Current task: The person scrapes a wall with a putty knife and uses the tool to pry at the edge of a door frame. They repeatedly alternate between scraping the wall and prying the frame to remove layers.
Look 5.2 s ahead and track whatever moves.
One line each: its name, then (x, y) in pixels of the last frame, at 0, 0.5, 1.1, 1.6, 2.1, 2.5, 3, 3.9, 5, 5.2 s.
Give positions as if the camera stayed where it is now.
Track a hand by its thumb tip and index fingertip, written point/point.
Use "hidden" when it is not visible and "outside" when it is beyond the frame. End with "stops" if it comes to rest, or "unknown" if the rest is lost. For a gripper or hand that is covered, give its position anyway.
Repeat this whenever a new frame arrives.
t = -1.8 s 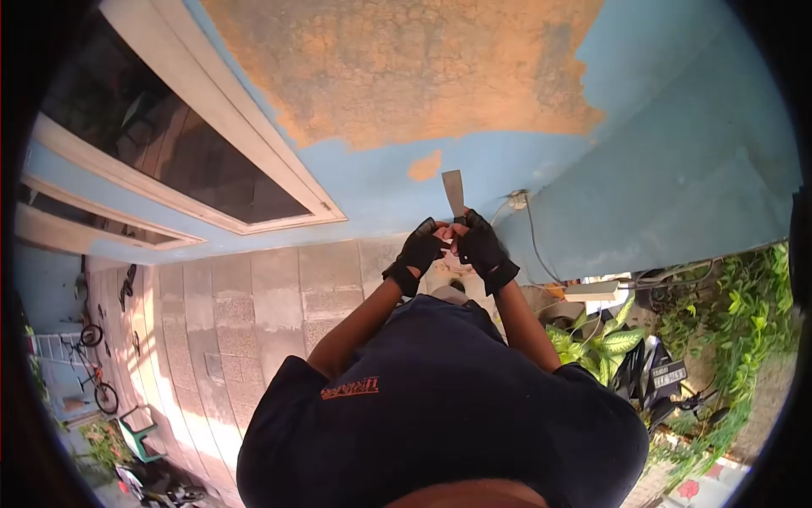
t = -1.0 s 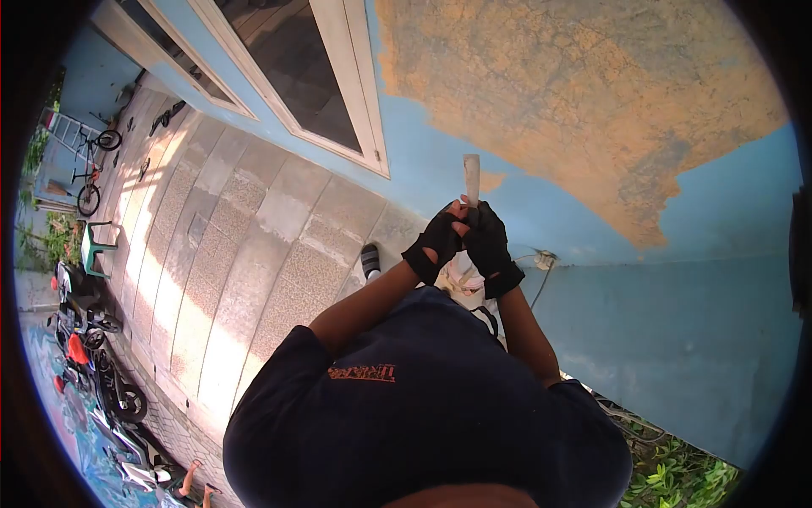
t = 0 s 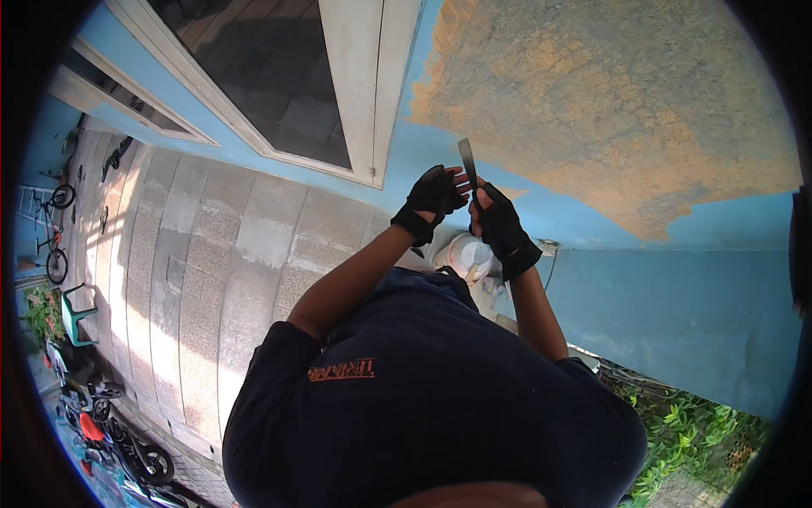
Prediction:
metal putty knife with black handle: (472, 179) (482, 166) (470, 165) (461, 165) (470, 163) (466, 162) (458, 159) (450, 213) (343, 278) (364, 278)
left hand: (449, 171)/(461, 170) (468, 153)/(479, 156) (450, 144)/(464, 155) (442, 146)/(454, 158) (449, 144)/(462, 152) (450, 146)/(462, 154) (441, 143)/(453, 153) (432, 174)/(439, 184) (326, 230)/(334, 243) (345, 226)/(355, 242)
right hand: (480, 190)/(469, 180) (487, 174)/(481, 183) (475, 176)/(473, 183) (468, 176)/(465, 178) (477, 176)/(472, 179) (471, 175)/(467, 174) (467, 172)/(462, 165) (691, 394)/(715, 387) (397, 387)/(386, 352) (389, 316)/(395, 294)

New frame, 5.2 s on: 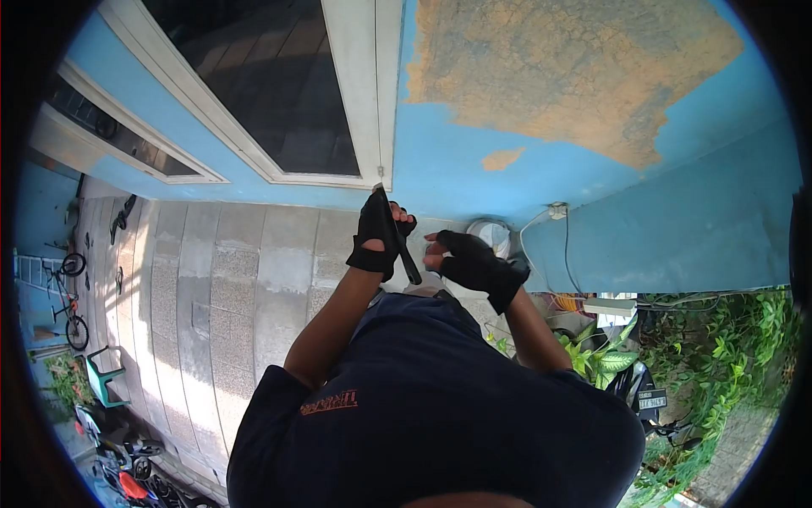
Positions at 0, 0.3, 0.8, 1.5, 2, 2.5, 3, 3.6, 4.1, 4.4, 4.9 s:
metal putty knife with black handle: (398, 237) (419, 210) (473, 153) (468, 136) (474, 136) (470, 135) (467, 134) (458, 133) (467, 134) (456, 134) (470, 138)
left hand: (372, 193)/(384, 205) (394, 181)/(413, 195) (456, 143)/(467, 149) (449, 123)/(464, 129) (451, 124)/(468, 130) (452, 120)/(467, 128) (448, 120)/(462, 125) (438, 122)/(454, 125) (444, 121)/(460, 125) (436, 122)/(452, 128) (448, 122)/(463, 129)
right hand: (430, 261)/(430, 244) (425, 236)/(421, 231) (487, 165)/(486, 172) (481, 144)/(480, 149) (485, 139)/(481, 142) (484, 143)/(481, 146) (480, 139)/(476, 142) (473, 139)/(468, 139) (480, 140)/(475, 143) (470, 140)/(467, 144) (482, 143)/(479, 147)

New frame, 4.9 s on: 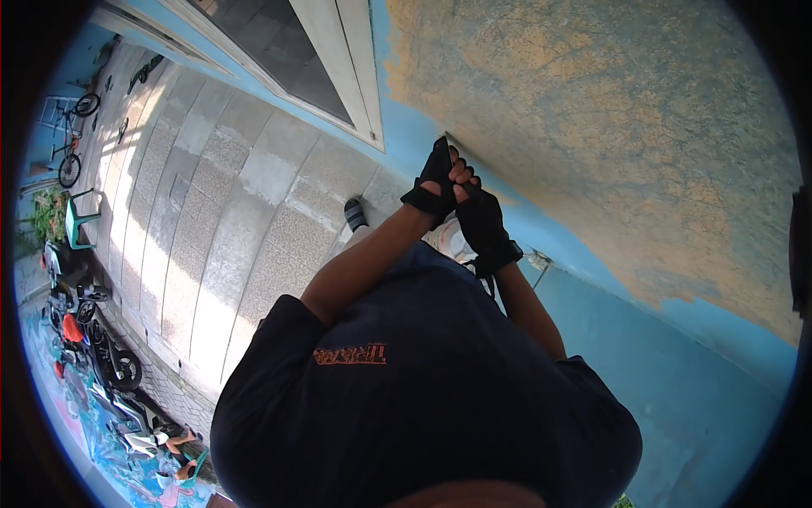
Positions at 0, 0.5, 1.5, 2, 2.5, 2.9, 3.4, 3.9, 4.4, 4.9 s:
left hand: (439, 137)/(449, 156) (435, 137)/(445, 159) (423, 144)/(438, 160) (450, 135)/(459, 151) (433, 130)/(440, 153) (443, 141)/(452, 162) (450, 137)/(461, 162) (434, 131)/(444, 152) stops
right hand: (457, 187)/(456, 187) (451, 186)/(449, 183) (443, 192)/(437, 193) (459, 183)/(449, 178) (444, 181)/(444, 181) (456, 194)/(455, 192) (468, 192)/(466, 205) (454, 184)/(453, 187) (458, 188)/(454, 194) (451, 183)/(448, 189)

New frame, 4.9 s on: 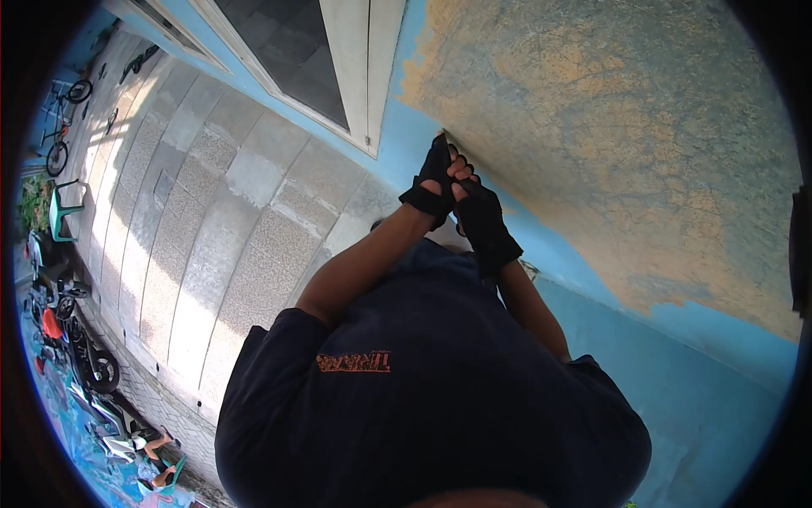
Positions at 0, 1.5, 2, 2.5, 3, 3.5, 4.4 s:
metal putty knife with black handle: (449, 168) (444, 166) (445, 166) (421, 142) (426, 162) (418, 167) (361, 228)
left hand: (440, 138)/(453, 158) (432, 135)/(444, 154) (434, 132)/(445, 154) (400, 122)/(417, 136) (405, 132)/(421, 153) (420, 141)/(424, 159) (367, 217)/(370, 225)
right hand: (456, 189)/(451, 195) (448, 189)/(444, 194) (452, 188)/(451, 191) (431, 161)/(428, 170) (435, 178)/(436, 190) (417, 192)/(415, 201) (347, 256)/(346, 236)

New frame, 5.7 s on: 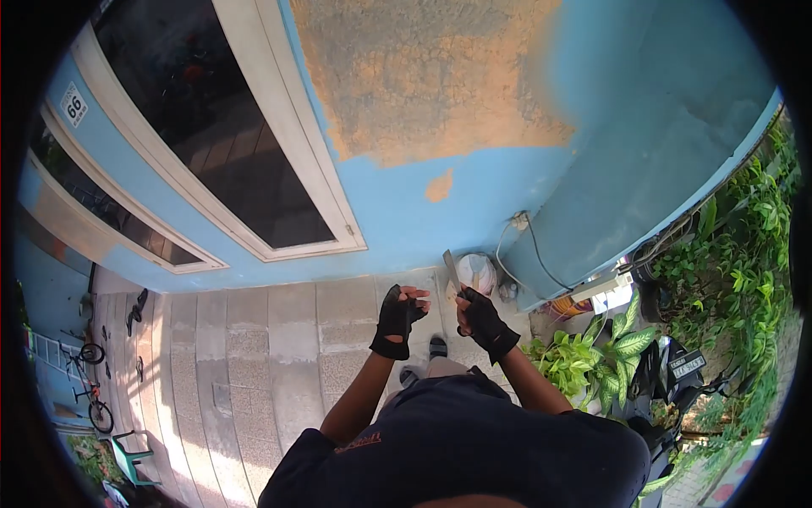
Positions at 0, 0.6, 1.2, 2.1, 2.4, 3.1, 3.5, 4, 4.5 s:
metal putty knife with black handle: (457, 284) (426, 303) (486, 232) (453, 200) (412, 172) (303, 41) outside (291, 1) outside
left hand: (400, 292)/(412, 290) (379, 313)/(391, 309) (447, 244)/(455, 244) (433, 212)/(436, 210) (428, 210)/(423, 199) (315, 82)/(326, 86) (306, 29)/(317, 27) (304, 35)/(310, 29) (303, 31)/(307, 18)
right hand: (458, 299)/(455, 287) (428, 316)/(424, 304) (490, 243)/(480, 236) (459, 206)/(452, 200) (414, 176)/(413, 172) (291, 35)/(303, 26) outside outside outside

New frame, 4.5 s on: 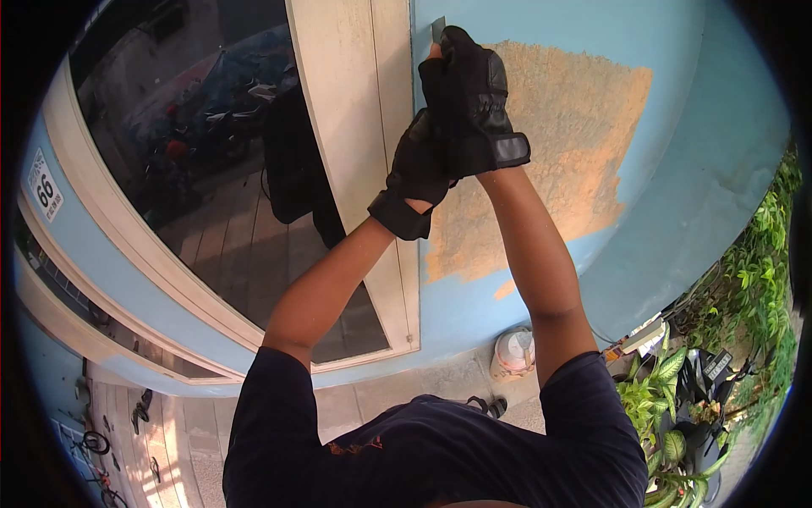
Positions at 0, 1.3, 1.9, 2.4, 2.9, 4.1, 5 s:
metal putty knife with black handle: (439, 66) (439, 25) (447, 89) (511, 299) (572, 297) (571, 301) (537, 189)
left hand: (455, 138)/(460, 118) (470, 125)/(461, 102) (463, 153)/(466, 151) (507, 314)/(503, 315) (564, 325)/(562, 308) (554, 302)/(559, 300) (522, 158)/(526, 160)
right hand: (432, 59)/(437, 54) (436, 24)/(442, 25) (442, 78)/(452, 70) (499, 311)/(492, 317) (571, 307)/(559, 297) (568, 319)/(563, 319) (556, 202)/(555, 204)

